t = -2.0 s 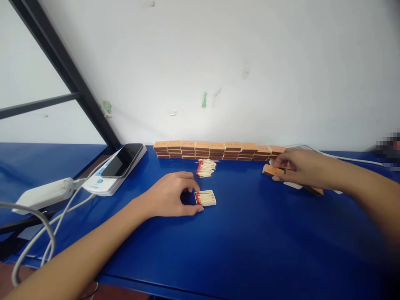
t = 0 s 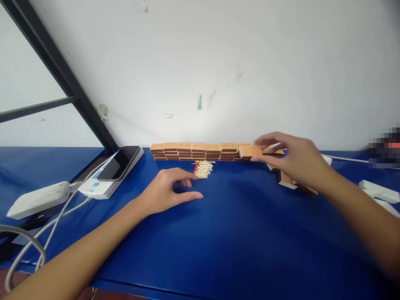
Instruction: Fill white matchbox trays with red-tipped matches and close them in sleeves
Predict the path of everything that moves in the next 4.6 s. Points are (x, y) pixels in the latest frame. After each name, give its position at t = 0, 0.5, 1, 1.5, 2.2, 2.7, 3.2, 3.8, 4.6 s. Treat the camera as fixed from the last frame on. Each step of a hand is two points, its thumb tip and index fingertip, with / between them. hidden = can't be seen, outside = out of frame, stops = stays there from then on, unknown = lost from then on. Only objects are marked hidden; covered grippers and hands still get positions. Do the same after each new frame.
orange matchbox sleeve: (251, 152) (261, 148) stops
white matchbox tray: (327, 159) (325, 160) (323, 161) (251, 153) (200, 194) stops
red-tipped match: hidden hidden hidden hidden hidden (204, 183) (206, 186) (200, 200) hidden
left hand: (202, 198)/(199, 180) (201, 196)/(199, 185) (200, 192)/(197, 185) (200, 197)/(199, 182) (196, 207)/(195, 190) (195, 203)/(194, 191) (195, 204)/(194, 192) stops
right hand: (252, 158)/(256, 146) (263, 149)/(266, 142) (312, 158)/(332, 162) (257, 161)/(263, 151) (209, 180)/(208, 180) (212, 180)/(214, 184) (212, 182)/(214, 186) (209, 181)/(206, 184) (203, 189)/(207, 193)

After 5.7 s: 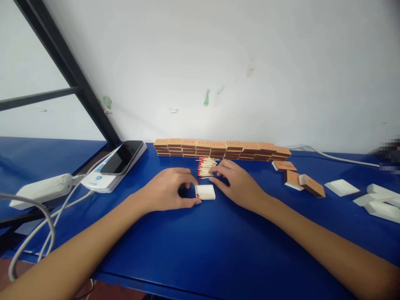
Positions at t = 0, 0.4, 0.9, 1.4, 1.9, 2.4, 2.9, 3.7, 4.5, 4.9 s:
red-tipped match: (206, 178) (206, 180) (204, 193) hidden hidden hidden hidden hidden hidden hidden
red-tipped match: hidden (206, 177) (206, 177) (206, 177) (206, 177) (206, 177) (206, 177) (208, 180) (204, 191) hidden
right hand: (213, 177)/(209, 175) (213, 178)/(213, 181) (210, 186)/(212, 190) (212, 179)/(211, 181) (217, 179)/(218, 183) (219, 180)/(220, 184) (215, 182)/(216, 186) (216, 180)/(218, 184) (209, 186)/(212, 192) (211, 177)/(207, 176)

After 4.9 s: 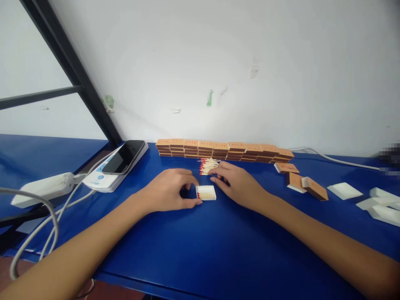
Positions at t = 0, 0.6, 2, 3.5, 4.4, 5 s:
right hand: (214, 178)/(210, 177) (213, 186)/(215, 192) (213, 176)/(210, 176) (212, 186)/(216, 189) (216, 176)/(218, 179) (213, 173)/(213, 174)

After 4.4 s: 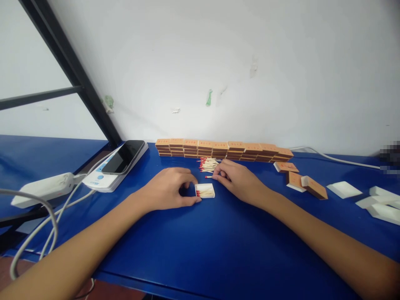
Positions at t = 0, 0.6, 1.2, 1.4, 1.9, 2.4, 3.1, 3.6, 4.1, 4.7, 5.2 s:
right hand: (215, 175)/(217, 178) (212, 173)/(211, 173) (215, 177)/(217, 181) (215, 181)/(216, 185) (215, 179)/(217, 182) (216, 175)/(215, 175) (216, 175)/(217, 179) (213, 175)/(211, 175) (214, 174)/(210, 172) (212, 180)/(213, 184) (214, 172)/(210, 173)

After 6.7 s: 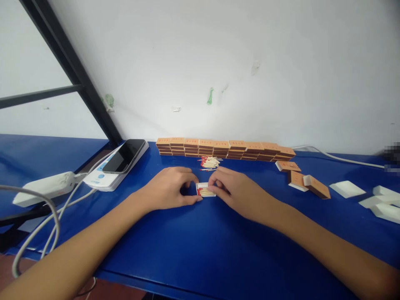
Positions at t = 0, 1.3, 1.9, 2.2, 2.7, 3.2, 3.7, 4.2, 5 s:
red-tipped match: hidden (208, 176) (205, 187) hidden hidden hidden hidden hidden hidden
right hand: (211, 185)/(213, 190) (214, 175)/(215, 174) (210, 180)/(211, 180) (213, 170)/(214, 172) (215, 178)/(216, 180) (215, 176)/(217, 180) (215, 180)/(217, 185) (212, 173)/(215, 178) (213, 184)/(215, 188)

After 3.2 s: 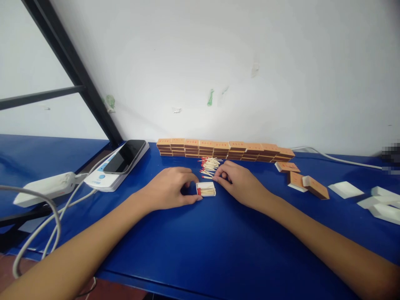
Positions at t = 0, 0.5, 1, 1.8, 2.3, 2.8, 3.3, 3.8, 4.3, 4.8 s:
red-tipped match: hidden hidden hidden (206, 175) (206, 175) (206, 175) (205, 189) hidden hidden hidden
right hand: (215, 176)/(217, 181) (216, 180)/(218, 185) (213, 174)/(215, 178) (214, 184)/(216, 189) (212, 184)/(214, 190) (211, 175)/(213, 177) (211, 185)/(213, 188) (215, 172)/(212, 173) stops

